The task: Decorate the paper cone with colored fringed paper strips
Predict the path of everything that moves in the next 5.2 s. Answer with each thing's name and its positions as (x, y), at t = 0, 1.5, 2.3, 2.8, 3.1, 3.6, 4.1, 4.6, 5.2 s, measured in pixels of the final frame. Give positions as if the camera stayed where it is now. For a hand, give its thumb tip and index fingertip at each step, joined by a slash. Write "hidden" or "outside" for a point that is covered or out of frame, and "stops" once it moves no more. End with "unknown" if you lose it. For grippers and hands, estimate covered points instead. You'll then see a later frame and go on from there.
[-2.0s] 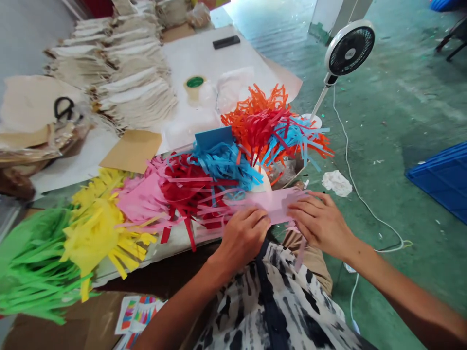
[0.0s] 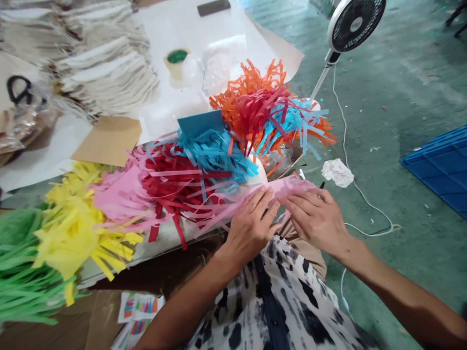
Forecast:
pink fringed tissue paper: (276, 193) (275, 190) (275, 197) (268, 195) (267, 195) (275, 193) (256, 198) (273, 193) (271, 198)
left hand: (280, 222)/(281, 200) (269, 202)/(273, 191) (264, 209)/(269, 199) (248, 197)/(245, 205) (247, 195)/(244, 200) (256, 211)/(267, 203) (229, 207)/(240, 212) (266, 199)/(268, 198) (257, 203)/(255, 207)
right hand: (293, 208)/(280, 200) (279, 201)/(275, 197) (293, 200)/(284, 196) (285, 187)/(293, 191) (285, 186)/(294, 189) (316, 198)/(304, 195) (286, 199)/(278, 195) (282, 197)/(280, 193) (289, 195)/(289, 193)

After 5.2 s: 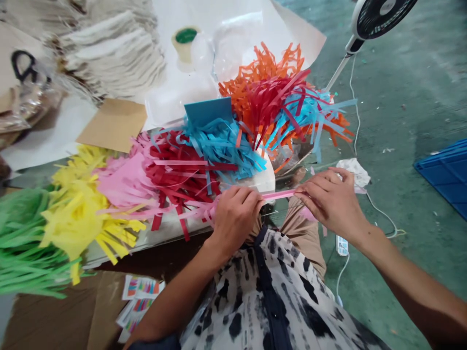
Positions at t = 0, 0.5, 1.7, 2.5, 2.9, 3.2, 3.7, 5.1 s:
pink fringed tissue paper: (277, 195) (276, 196) (284, 194) (281, 192) (279, 196) (274, 206) (277, 222) (282, 234)
left hand: (262, 200)/(260, 203) (259, 196)/(252, 201) (275, 197)/(276, 197) (265, 192)/(269, 188) (265, 202)/(277, 198) (271, 219)/(276, 208) (278, 224)/(281, 224) (292, 227)/(289, 217)
right hand: (297, 193)/(297, 192) (296, 190)/(300, 192) (294, 197)/(290, 195) (296, 189)/(296, 187) (293, 197)/(286, 190) (285, 214)/(277, 210) (295, 222)/(284, 228) (297, 211)/(297, 218)

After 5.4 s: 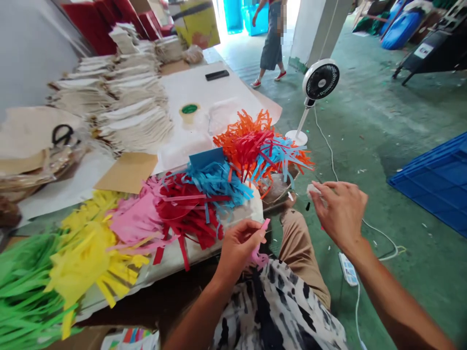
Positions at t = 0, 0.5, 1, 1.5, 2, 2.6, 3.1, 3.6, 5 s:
pink fringed tissue paper: (260, 248) (228, 251) (197, 250) (194, 257) (206, 243) (222, 244) (241, 245) (248, 125) (231, 153)
left hand: (267, 231)/(265, 232) (225, 228)/(227, 234) (184, 232)/(194, 235) (174, 224)/(182, 226) (198, 229)/(202, 232) (217, 231)/(215, 229) (231, 240)/(236, 259) (224, 246)/(231, 244) (94, 243)/(96, 248)
right hand: (313, 194)/(313, 186) (217, 157)/(217, 158) (191, 156)/(188, 155) (166, 187)/(163, 188) (199, 220)/(200, 219) (217, 230)/(216, 226) (242, 217)/(244, 221) (247, 141)/(236, 127) (121, 224)/(100, 226)

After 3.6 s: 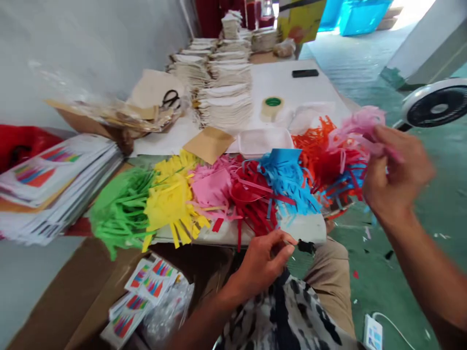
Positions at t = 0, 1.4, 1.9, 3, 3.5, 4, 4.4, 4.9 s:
pink fringed tissue paper: (361, 136) (312, 156) stops
pink fringed tissue paper: hidden (196, 188) (189, 190) (198, 198) (238, 253) outside (381, 340) (337, 243)
left hand: (295, 248)/(297, 249) (190, 192)/(189, 197) (166, 179)/(166, 183) (157, 181)/(156, 177) unknown
right hand: (371, 155)/(364, 135) (207, 185)/(194, 180) (204, 197)/(184, 167) (221, 189)/(220, 179) (248, 235)/(208, 180) outside/(343, 340) (449, 333)/(429, 329) (343, 220)/(341, 223)

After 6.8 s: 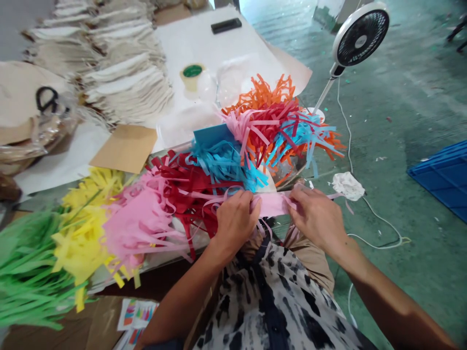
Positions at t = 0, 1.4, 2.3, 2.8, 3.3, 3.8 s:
pink fringed tissue paper: (272, 204) (283, 201) (264, 205) (277, 200) (278, 196) (280, 197)
left hand: (256, 201)/(252, 206) (268, 218)/(275, 203) (238, 212)/(235, 214) (275, 217)/(278, 211) (273, 212)/(276, 209) (269, 208)/(277, 202)
right hand: (290, 203)/(293, 205) (288, 219)/(278, 210) (295, 219)/(286, 210) (288, 213)/(283, 208) (286, 210)/(281, 205) (286, 211)/(281, 204)

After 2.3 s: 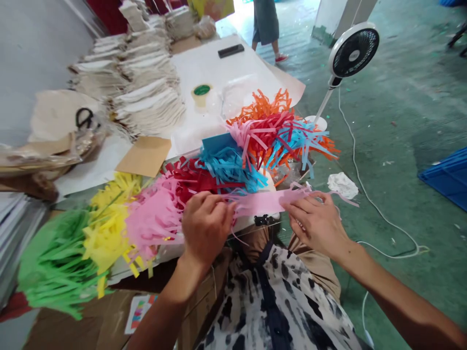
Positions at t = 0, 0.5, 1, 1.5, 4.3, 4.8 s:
pink fringed tissue paper: (263, 202) (275, 198) (276, 195) (278, 196) hidden (285, 195)
left hand: (238, 207)/(236, 209) (273, 213)/(276, 208) (271, 209)/(275, 206) (268, 206)/(275, 200) unknown
right hand: (292, 215)/(283, 207) (285, 210)/(281, 205) (284, 207)/(278, 203) (283, 208)/(278, 202) outside/(323, 329) (274, 278)/(266, 269)

